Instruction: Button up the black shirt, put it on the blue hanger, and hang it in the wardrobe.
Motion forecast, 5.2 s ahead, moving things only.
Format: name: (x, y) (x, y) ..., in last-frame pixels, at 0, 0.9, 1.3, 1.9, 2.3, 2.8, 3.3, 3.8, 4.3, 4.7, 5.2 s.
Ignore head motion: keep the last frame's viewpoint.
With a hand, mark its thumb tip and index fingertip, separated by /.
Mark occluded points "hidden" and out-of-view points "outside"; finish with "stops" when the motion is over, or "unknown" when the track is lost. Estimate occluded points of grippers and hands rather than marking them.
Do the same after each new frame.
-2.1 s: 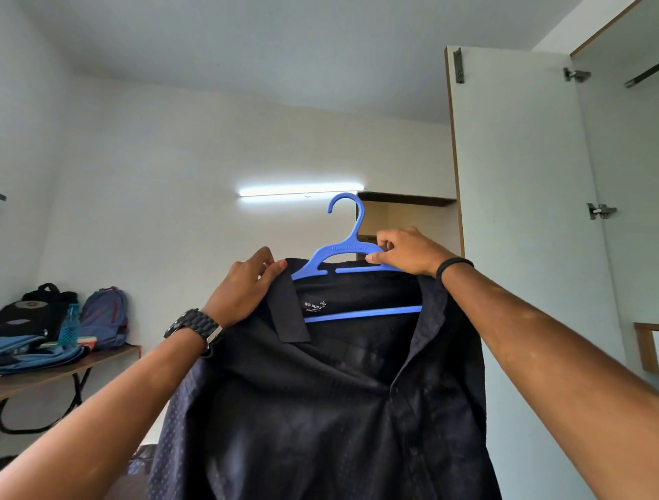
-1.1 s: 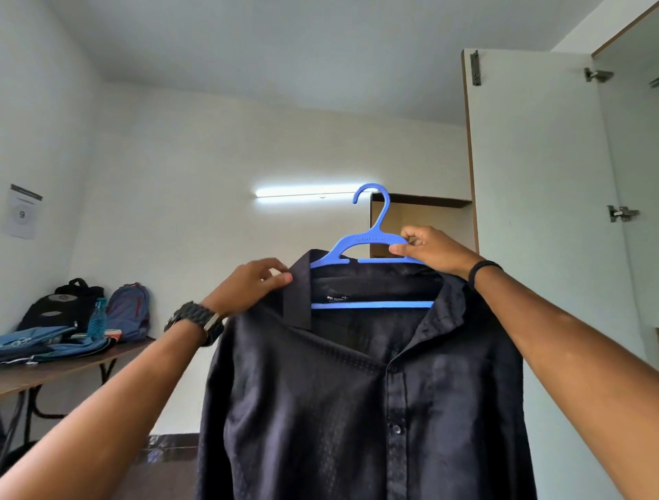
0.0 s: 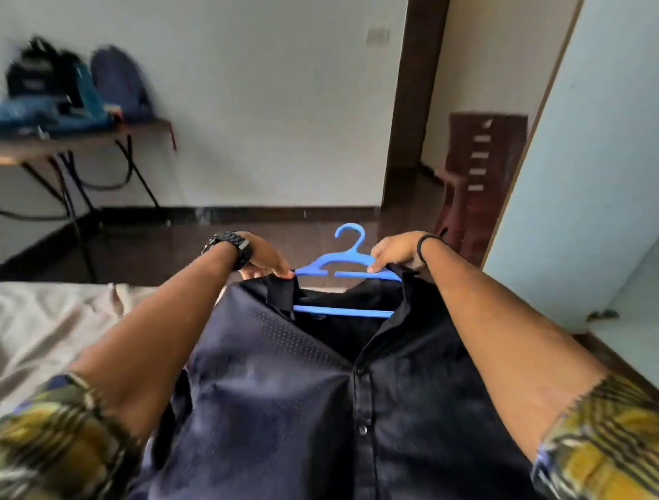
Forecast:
black button-up shirt: (350, 412) (348, 435) (352, 442) (352, 433) (352, 434) (352, 434) (353, 435) (351, 435) (353, 432) (354, 425) (353, 421)
blue plastic hanger: (350, 257) (341, 292) stops
left hand: (287, 277)/(284, 285) (324, 339)/(322, 342) (323, 347)/(324, 349) (335, 337)/(340, 338) (333, 340)/(337, 338) (337, 341)/(340, 336) (339, 337)/(343, 338) (335, 338)/(344, 342) (327, 332)/(322, 331) (326, 314)/(325, 317) (337, 312)/(334, 314)
right hand: (374, 274)/(380, 271) (356, 334)/(372, 355) (356, 342)/(354, 345) (342, 337)/(346, 333) (344, 337)/(346, 332) (344, 341)/(347, 335) (345, 338)/(350, 332) (342, 336)/(349, 331) (355, 312)/(360, 326) (360, 305)/(362, 305) (347, 313)/(345, 311)

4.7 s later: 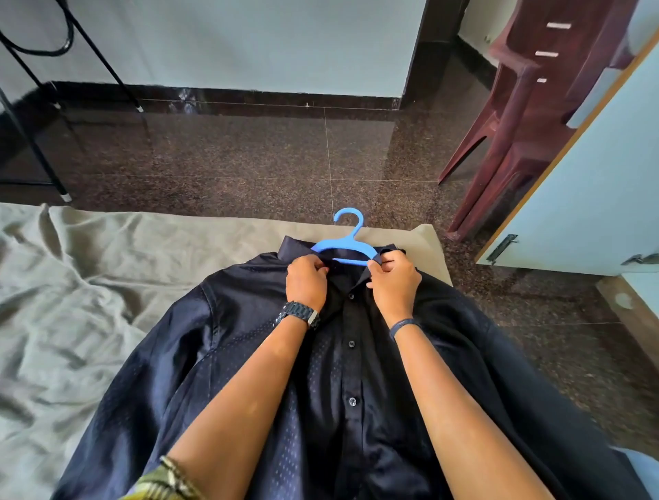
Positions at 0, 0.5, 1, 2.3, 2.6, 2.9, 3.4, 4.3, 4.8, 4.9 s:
black button-up shirt: (352, 407) (352, 399) (352, 400) (353, 403) (353, 401) (353, 400) (352, 398) (352, 397) (352, 385) (351, 382)
left hand: (325, 267)/(324, 269) (340, 264)/(336, 265) (340, 269)/(344, 271) (340, 274)/(343, 275) (349, 277)/(342, 274) (342, 273)/(346, 276) (338, 264)/(341, 259) (346, 267)/(352, 268) (343, 252)/(328, 239) (347, 259)/(336, 244)
right hand: (372, 259)/(374, 260) (353, 266)/(351, 262) (354, 267)/(357, 259) (352, 270)/(357, 264) (350, 268)/(357, 264) (352, 271)/(358, 265) (349, 263)/(361, 257) (356, 267)/(365, 262) (374, 255)/(382, 244) (368, 267)/(373, 249)

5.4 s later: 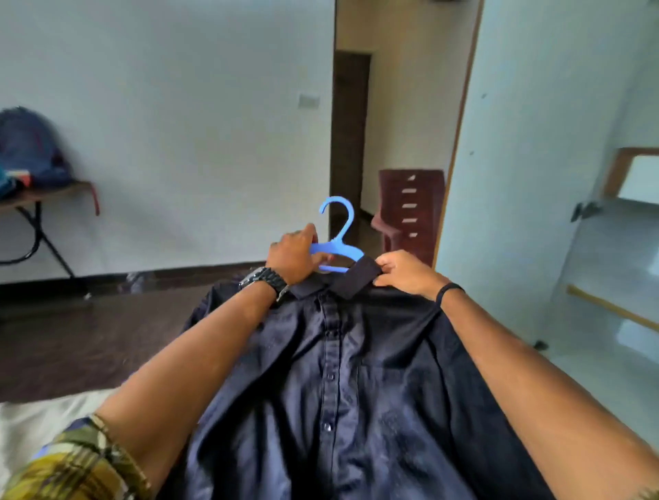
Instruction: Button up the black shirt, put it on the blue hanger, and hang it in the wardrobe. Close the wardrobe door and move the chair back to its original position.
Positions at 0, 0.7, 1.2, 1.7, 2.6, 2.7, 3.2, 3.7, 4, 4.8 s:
black button-up shirt: (335, 407) (630, 219) outside outside outside outside outside outside outside outside
blue plastic hanger: (336, 246) outside outside outside outside outside outside outside outside hidden
left hand: (332, 254)/(312, 245) outside/(647, 59) outside outside outside outside outside outside outside outside
right hand: (379, 287)/(372, 281) outside outside outside unknown

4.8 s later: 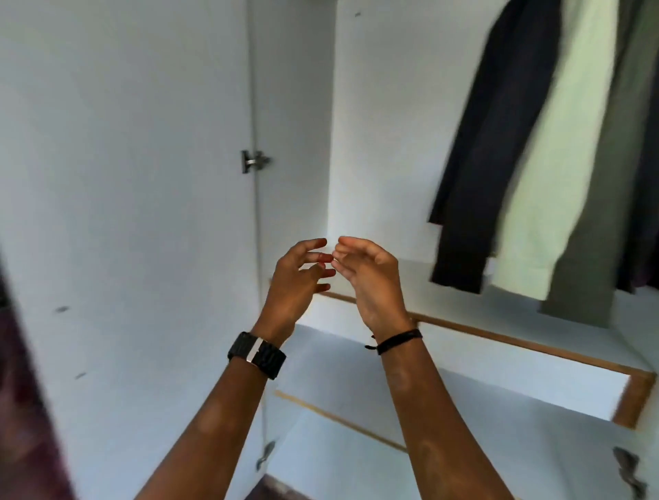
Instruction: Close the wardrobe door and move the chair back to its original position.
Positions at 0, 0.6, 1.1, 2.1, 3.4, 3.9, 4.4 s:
wooden wardrobe door with white inside: (134, 247) (134, 247) (128, 233) (321, 244) (352, 258) stops
left hand: (325, 262)/(328, 241) outside (6, 288)/(33, 288) (364, 312)/(376, 282) (501, 335)/(511, 320) unknown
right hand: (340, 258)/(337, 243) (27, 309)/(37, 287) (14, 316)/(46, 286) (385, 309)/(391, 294) (510, 357)/(509, 347) unknown

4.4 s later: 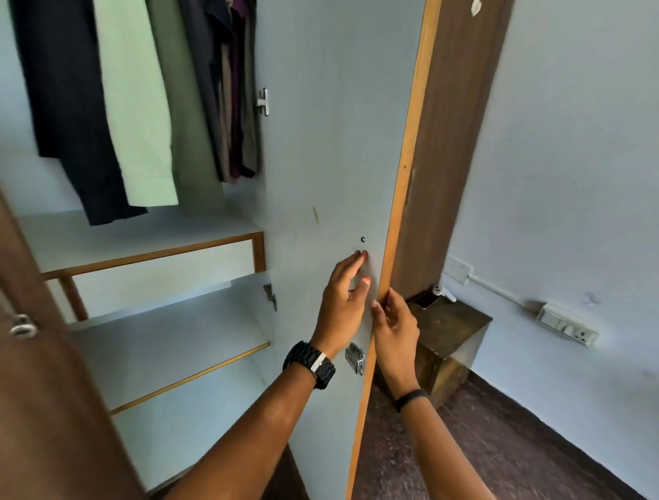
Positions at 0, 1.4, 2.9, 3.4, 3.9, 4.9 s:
wooden wardrobe door with white inside: (46, 402) outside outside stops
wooden wardrobe door with lock: (335, 216) (168, 180) (105, 226) hidden hidden hidden
left hand: (366, 277)/(364, 249) (38, 264)/outside outside unknown
right hand: (373, 301)/(375, 290) (52, 228)/(52, 242) outside outside outside outside

